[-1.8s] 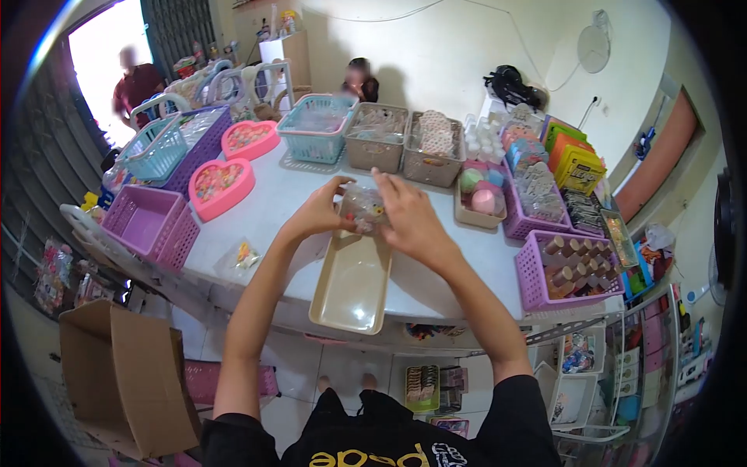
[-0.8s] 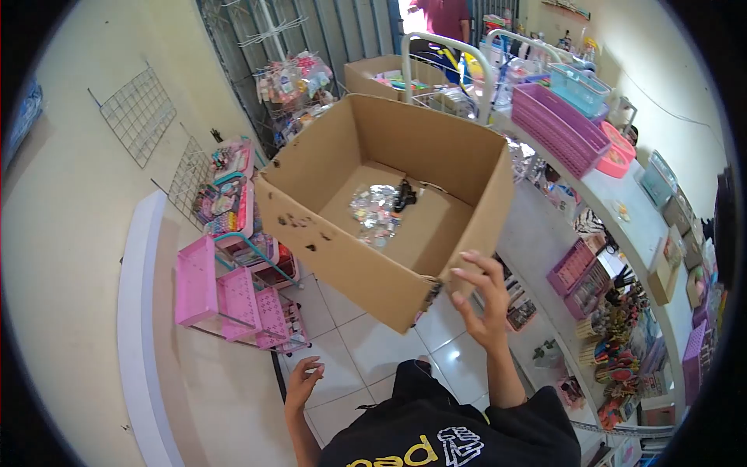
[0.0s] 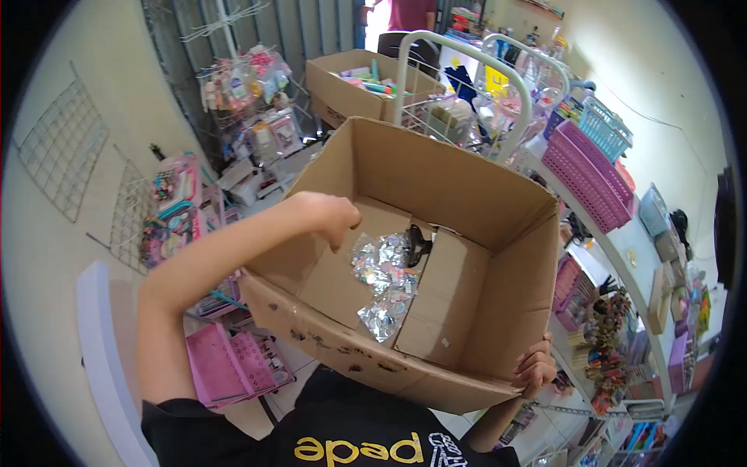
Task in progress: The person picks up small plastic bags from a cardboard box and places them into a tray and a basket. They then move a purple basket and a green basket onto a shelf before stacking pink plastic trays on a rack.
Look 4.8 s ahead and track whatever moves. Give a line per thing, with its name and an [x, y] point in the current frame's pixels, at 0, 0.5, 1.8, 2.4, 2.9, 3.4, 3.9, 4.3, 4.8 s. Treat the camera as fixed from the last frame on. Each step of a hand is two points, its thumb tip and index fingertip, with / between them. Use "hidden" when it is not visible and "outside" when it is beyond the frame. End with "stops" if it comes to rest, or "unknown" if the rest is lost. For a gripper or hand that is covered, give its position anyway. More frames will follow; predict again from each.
large cardboard box: [403, 263] [415, 254] [392, 239] stops
bunch of small clear bead bags: [381, 264] [385, 258] [329, 185] [324, 187] [321, 185] [317, 190] [319, 196] [323, 200] [319, 205]
left hand: [333, 249]/[345, 229] [390, 236]/[396, 226] [309, 167]/[334, 160] [292, 156]/[322, 155] [303, 167]/[326, 156] [285, 155]/[321, 159] [283, 149]/[321, 161] [303, 167]/[330, 168] [299, 175]/[326, 170]
right hand: [536, 368]/[520, 374] [549, 352]/[532, 370] [392, 236]/[387, 227] [360, 164]/[365, 165] [362, 189]/[366, 174] [389, 272]/[389, 270] [344, 151]/[349, 147] [389, 192]/[392, 185] [419, 280]/[419, 274]

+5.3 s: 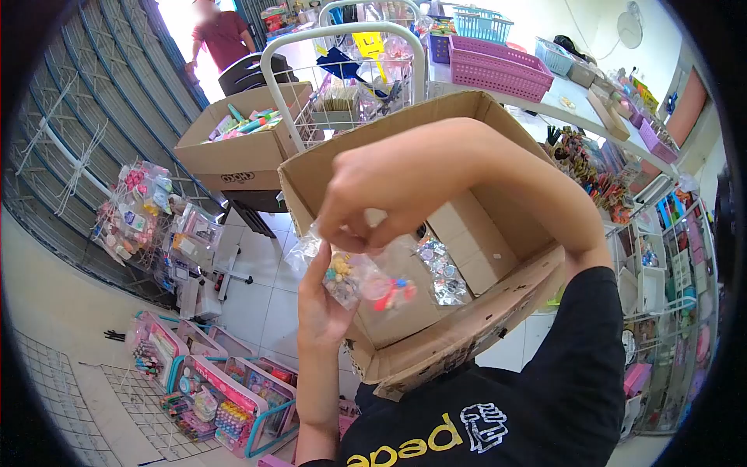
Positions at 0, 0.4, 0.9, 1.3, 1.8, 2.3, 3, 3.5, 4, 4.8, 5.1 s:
bunch of small clear bead bags: [336, 271] [332, 270] [330, 267] [328, 265] [339, 273] [333, 265] [333, 266] [332, 272] [341, 292] [282, 328] [535, 373]
small clear bag with colorful beads: [449, 291] [449, 291] [449, 291] [449, 291] [449, 291] [449, 291] [449, 291] [449, 291] [451, 295] [531, 274] [586, 340]
left hand: [311, 240]/[352, 228] [281, 249]/[352, 232] [298, 255]/[346, 228] [305, 249]/[342, 226] [303, 256]/[336, 229] [354, 274]/[341, 225] [335, 276]/[344, 233] [323, 278]/[349, 225] [329, 301]/[366, 246] [246, 348]/[261, 265] [538, 395]/[541, 323]
right hand: [381, 248]/[370, 242] [329, 211]/[327, 198] [445, 259]/[426, 245] [419, 222]/[415, 209] [335, 247]/[305, 221] [446, 269]/[431, 254] [389, 252]/[374, 234] [408, 249]/[410, 229] [459, 294]/[448, 281] [538, 291]/[551, 267] [591, 363]/[603, 362]

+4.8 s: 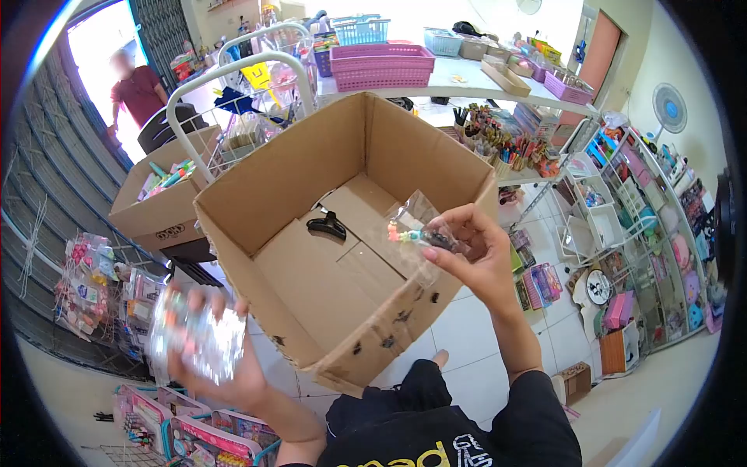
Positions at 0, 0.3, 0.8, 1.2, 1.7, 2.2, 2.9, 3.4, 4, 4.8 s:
bunch of small clear bead bags: [196, 334] [453, 330] [595, 271] [602, 248] [583, 192] [556, 143] [524, 66] [502, 61] [499, 67] [506, 63]
small clear bag with yellow and green charm: [458, 78] [458, 78] [458, 78] [458, 78] [458, 78] [458, 78] [458, 78] [458, 78] [473, 59] [483, 50]
small clear bag with colorful beads: [418, 237] [502, 283] hidden hidden hidden hidden hidden hidden hidden hidden
left hand: [168, 353]/[171, 284] [460, 351]/[446, 281] [593, 274]/[586, 254] [603, 255]/[600, 249] [590, 203]/[585, 193] [572, 144]/[559, 127] [497, 84]/[476, 67] [460, 90]/[451, 79] [460, 54]/[462, 59] [484, 52]/[475, 50]
right hand: [430, 251]/[438, 224] [528, 306]/[536, 299] [603, 308]/[616, 261] [601, 269]/[608, 219] [596, 199]/[596, 176] [566, 153]/[541, 143] [532, 73]/[527, 64] [506, 66]/[506, 56] [504, 73]/[503, 62] [510, 68]/[509, 56]

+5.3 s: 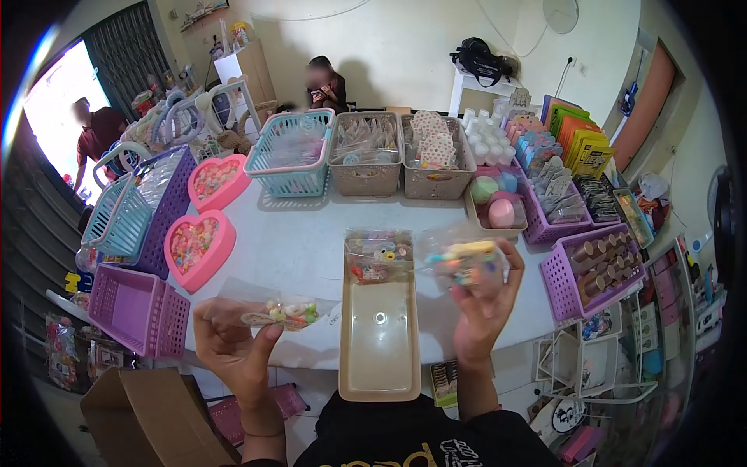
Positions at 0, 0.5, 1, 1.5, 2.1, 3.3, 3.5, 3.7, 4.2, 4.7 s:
stack of small clear trinket bags: [379, 256] [379, 256] [379, 256] [378, 251] [376, 271] [382, 276] [383, 274] [385, 267] [376, 253] [397, 244]
bunch of small clear bead bags: [467, 262] [374, 289] [380, 259] [376, 258] [376, 276] [375, 283] [375, 283] [376, 280] [368, 275] [395, 264]
small clear bag with yellow and green charm: [282, 313] [379, 309] hidden hidden hidden hidden hidden hidden hidden [367, 298]
left hand: [277, 323]/[231, 305] [349, 339]/[376, 321] [384, 300]/[389, 291] [382, 282]/[374, 204] [363, 284]/[372, 214] [282, 192]/[280, 168] [286, 195]/[287, 153] [285, 199]/[289, 144] [335, 284]/[365, 177] [370, 280]/[411, 215]
right hand: [463, 286]/[503, 239] [395, 309]/[395, 251] [410, 300]/[397, 251] [395, 295]/[390, 211] [395, 302]/[385, 236] [401, 304]/[377, 240] [400, 301]/[378, 236] [401, 293]/[381, 235] [395, 291]/[373, 228] [385, 371]/[397, 323]

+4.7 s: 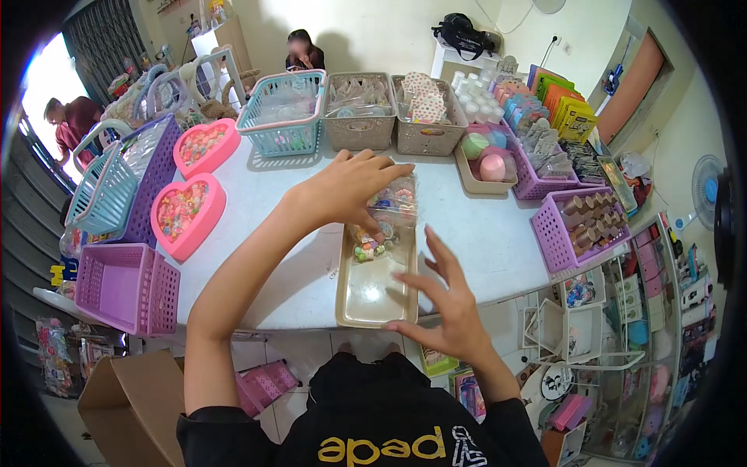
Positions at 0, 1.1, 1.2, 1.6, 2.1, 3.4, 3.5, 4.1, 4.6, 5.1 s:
large cardboard box: [134, 411] [134, 411] [134, 411] [134, 411] [134, 411] [134, 411] [134, 411] [134, 411] [134, 411] [148, 450]
beige rectangular tray: [377, 259] [443, 219] [448, 215] [452, 222] [453, 222] [447, 232] [447, 232] [447, 232] [447, 232] hidden
stack of small clear trinket bags: [394, 194] [442, 161] [447, 158] [466, 169] [469, 172] [440, 173] [440, 173] hidden hidden hidden
bunch of small clear bead bags: [394, 212] [441, 174] [445, 171] hidden hidden hidden hidden hidden hidden hidden
small clear bag with yellow and green charm: [372, 243] [442, 207] [447, 203] hidden hidden hidden hidden hidden hidden hidden
left hand: [370, 230]/[410, 164] [435, 207]/[404, 137] [440, 204]/[409, 134] [431, 194]/[459, 127] [468, 195]/[460, 132] [271, 411]/[245, 410] [266, 466]/outside outside unknown
right hand: [394, 320]/[405, 266] [474, 291]/[484, 282] [479, 285]/[489, 277] [480, 284]/[487, 275] unknown

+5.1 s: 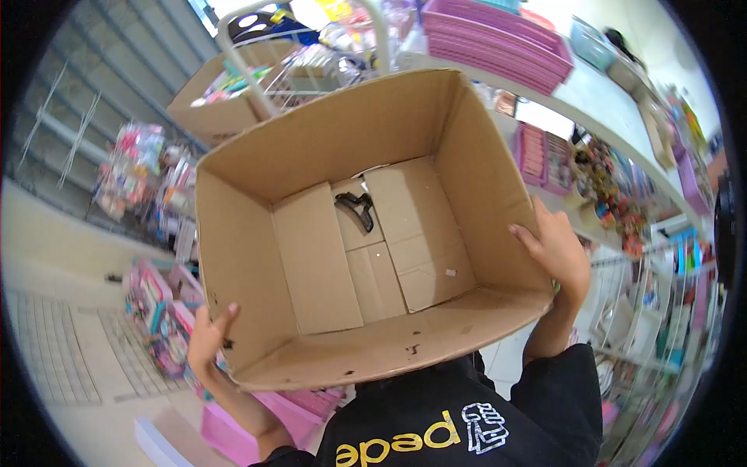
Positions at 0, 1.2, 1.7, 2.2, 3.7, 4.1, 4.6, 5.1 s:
large cardboard box: [368, 233] [548, 412] [563, 459] [590, 454] [579, 381] [587, 397] [566, 437] [558, 436]
small cardboard box: hidden [515, 459] [515, 459] [515, 459] [498, 436] [510, 449] [528, 458] [526, 443]
left hand: [233, 307]/[232, 300] [499, 408]/[498, 383] [599, 426]/[601, 417] [635, 420]/[635, 416] [625, 394]/[628, 387] [622, 400]/[623, 392] [585, 430]/[585, 429] [568, 424]/[563, 424]
right hand: [517, 229]/[528, 207] outside outside outside [513, 432]/[511, 432] [527, 450]/[524, 450] [547, 459]/[546, 460] [542, 446]/[543, 447]

